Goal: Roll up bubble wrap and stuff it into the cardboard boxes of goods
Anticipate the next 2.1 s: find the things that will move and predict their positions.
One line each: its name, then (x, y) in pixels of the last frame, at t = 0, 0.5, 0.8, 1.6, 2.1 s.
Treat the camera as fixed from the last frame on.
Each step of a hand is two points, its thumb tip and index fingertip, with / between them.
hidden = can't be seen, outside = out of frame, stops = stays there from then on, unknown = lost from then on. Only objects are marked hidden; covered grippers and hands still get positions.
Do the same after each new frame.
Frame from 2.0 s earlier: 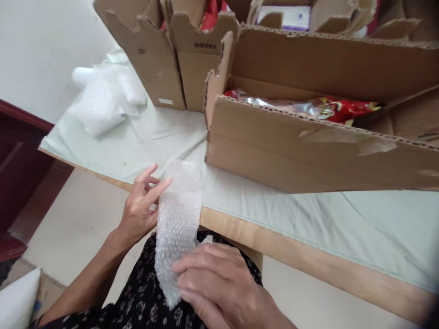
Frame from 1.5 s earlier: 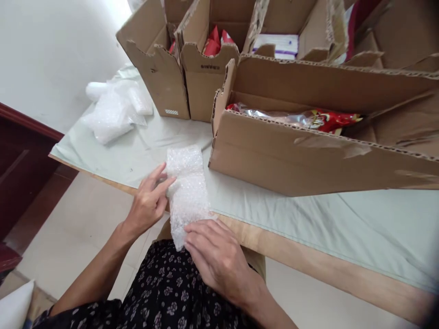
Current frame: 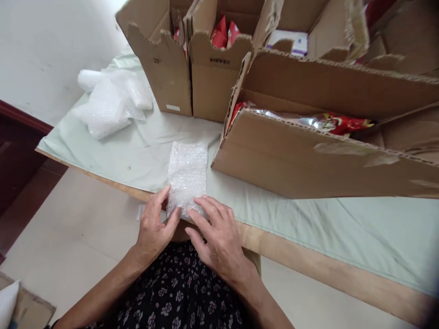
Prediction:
bubble wrap strip: (187, 178) (186, 179) (188, 182) (194, 190) (193, 201)
left hand: (177, 204)/(171, 181) (173, 216)/(181, 208) (177, 213)/(184, 212) (182, 202)/(187, 198) (185, 208)/(189, 194)
right hand: (194, 220)/(188, 206) (196, 212)/(188, 209) (199, 208)/(194, 210) (207, 206)/(202, 196) (206, 204)/(200, 196)

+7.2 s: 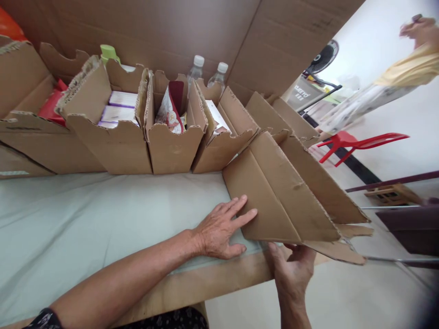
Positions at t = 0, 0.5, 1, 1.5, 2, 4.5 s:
cardboard box with red snack bag: (292, 196) (283, 183) (272, 158) (265, 144) (265, 138) hidden
left hand: (243, 252)/(256, 212) (241, 249)/(254, 207) (238, 245)/(249, 208) (237, 241)/(248, 223) (237, 242)/(243, 226) outside
right hand: (269, 238)/(288, 239) (263, 226)/(280, 221) (254, 201)/(265, 189) (234, 195)/(248, 170) (239, 181)/(246, 161) (175, 223)/(182, 215)

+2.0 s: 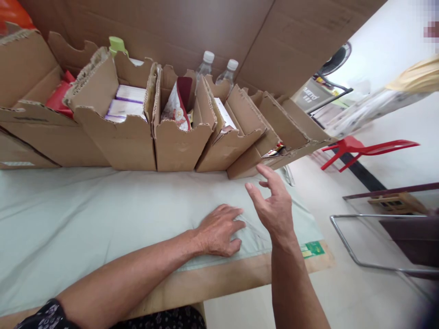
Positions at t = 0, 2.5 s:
left hand: (240, 243)/(245, 227) outside
right hand: (245, 182)/(253, 162) (177, 221)/(185, 213)

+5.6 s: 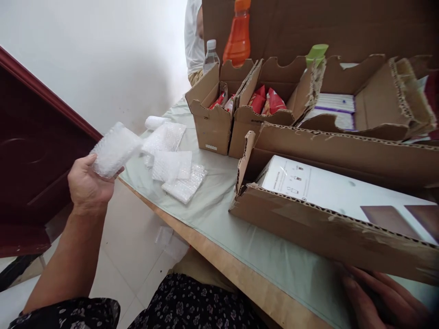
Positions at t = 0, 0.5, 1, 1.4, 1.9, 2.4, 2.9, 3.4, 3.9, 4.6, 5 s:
bubble wrap strip: (115, 150) (188, 187) (218, 239) (299, 298) (318, 312) outside (314, 289) (316, 297) (306, 295) (358, 318) (316, 282)
left hand: (97, 150)/(103, 153) (176, 181)/(173, 188) (198, 228)/(204, 233) (248, 297)/(244, 246) (307, 312)/(305, 295) (284, 307)/(252, 301) (268, 266)/(256, 261) (234, 221)/(215, 198) (250, 217)/(233, 192) (251, 249)/(245, 235) (293, 306)/(306, 275)

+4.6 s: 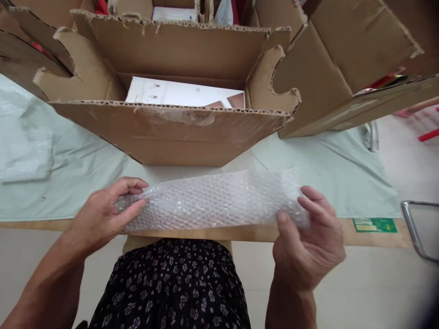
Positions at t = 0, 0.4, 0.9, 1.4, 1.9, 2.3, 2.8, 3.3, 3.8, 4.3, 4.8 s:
bubble wrap strip: (216, 199) (196, 193) (196, 193) (200, 196) (193, 202) (271, 218) (281, 197) (273, 182) (266, 183) (262, 183) (263, 180)
left hand: (148, 197)/(147, 188) (184, 218)/(188, 192) (126, 199)/(131, 180) (140, 192)/(136, 193) (128, 204)/(132, 198) (202, 226)/(225, 218) (284, 219)/(290, 212) (265, 229)/(270, 193) (249, 214)/(257, 214) (252, 215)/(261, 215) (252, 212)/(259, 203)
right hand: (276, 209)/(291, 193) (235, 205)/(239, 184) (270, 202)/(273, 191) (256, 191)/(259, 191) (259, 209)/(267, 187) (311, 230)/(323, 213) (291, 256)/(283, 261) (323, 247)/(278, 211) (282, 235)/(282, 220) (279, 220)/(274, 208) (275, 217)/(267, 208)

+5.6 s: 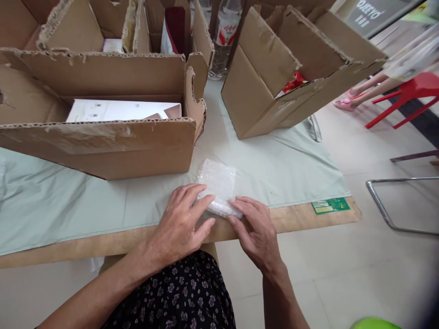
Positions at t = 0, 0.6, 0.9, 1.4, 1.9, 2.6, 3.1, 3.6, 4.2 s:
cardboard box with white carton: (110, 119) (110, 119) (110, 119) (110, 119) (110, 119) (110, 119) (110, 119) (110, 119) (103, 143)
bubble wrap strip: (218, 189) (213, 185) (209, 198) (208, 195) (205, 197) (192, 213) (184, 218) (14, 4) hidden
left hand: (208, 210)/(214, 197) (206, 199)/(207, 182) (195, 207)/(202, 193) (197, 206)/(200, 180) (195, 209)/(200, 188) (188, 220)/(190, 203) (173, 230)/(178, 205) (24, 146)/outside (41, 147)/(41, 139)
right hand: (231, 213)/(228, 202) (229, 204)/(227, 194) (232, 207)/(225, 199) (228, 209)/(218, 189) (215, 210)/(210, 195) (208, 224)/(208, 210) (195, 225)/(191, 219) unknown

